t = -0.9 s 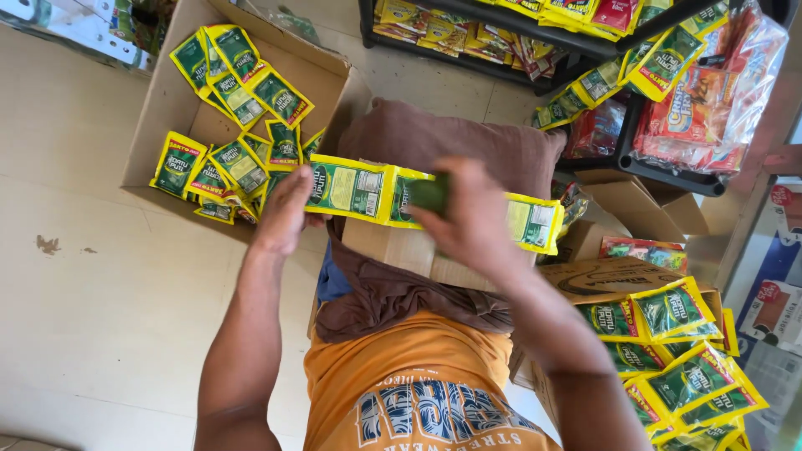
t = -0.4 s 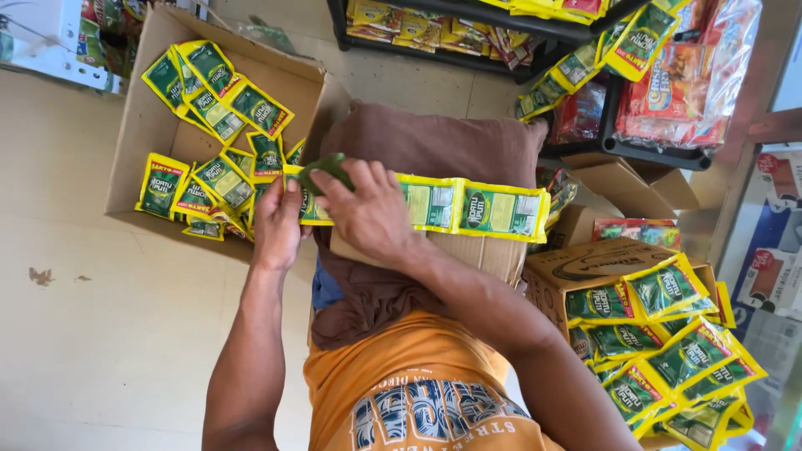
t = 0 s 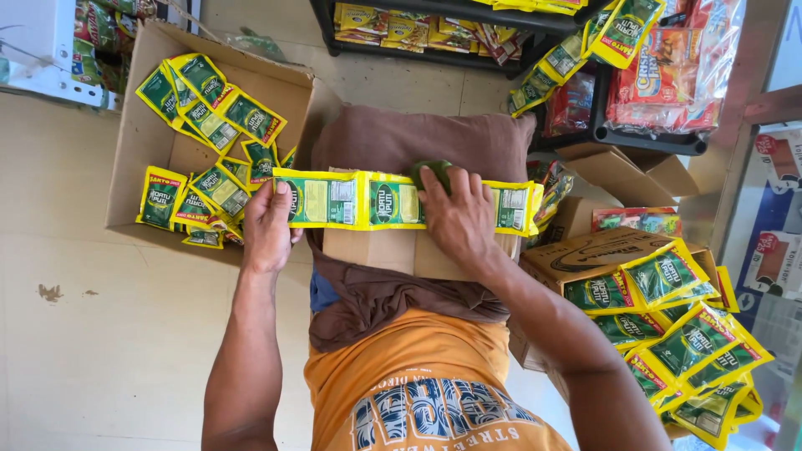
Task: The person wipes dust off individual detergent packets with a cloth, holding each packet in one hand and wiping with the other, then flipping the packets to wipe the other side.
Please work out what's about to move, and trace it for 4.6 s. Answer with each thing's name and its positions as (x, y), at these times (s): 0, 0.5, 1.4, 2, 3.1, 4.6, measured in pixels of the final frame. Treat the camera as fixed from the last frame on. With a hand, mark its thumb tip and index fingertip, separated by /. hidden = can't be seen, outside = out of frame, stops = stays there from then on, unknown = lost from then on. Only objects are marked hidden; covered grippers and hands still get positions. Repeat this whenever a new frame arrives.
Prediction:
strip of yellow and green packets: (403, 203) (403, 205) (406, 201) (412, 213) (418, 212) (415, 220)
dark green cloth: (434, 175) (553, 178) (444, 172) (529, 165) (468, 197) (547, 204)
left hand: (282, 182)/(298, 191) (281, 188)/(295, 195) (279, 180)/(291, 178) (292, 210)/(300, 204) (441, 230)/(438, 174) (506, 218)/(515, 179)
right hand: (420, 196)/(423, 167) (534, 197)/(542, 177) (433, 202)/(428, 172) (519, 185)/(526, 161) (452, 221)/(450, 195) (534, 215)/(541, 198)

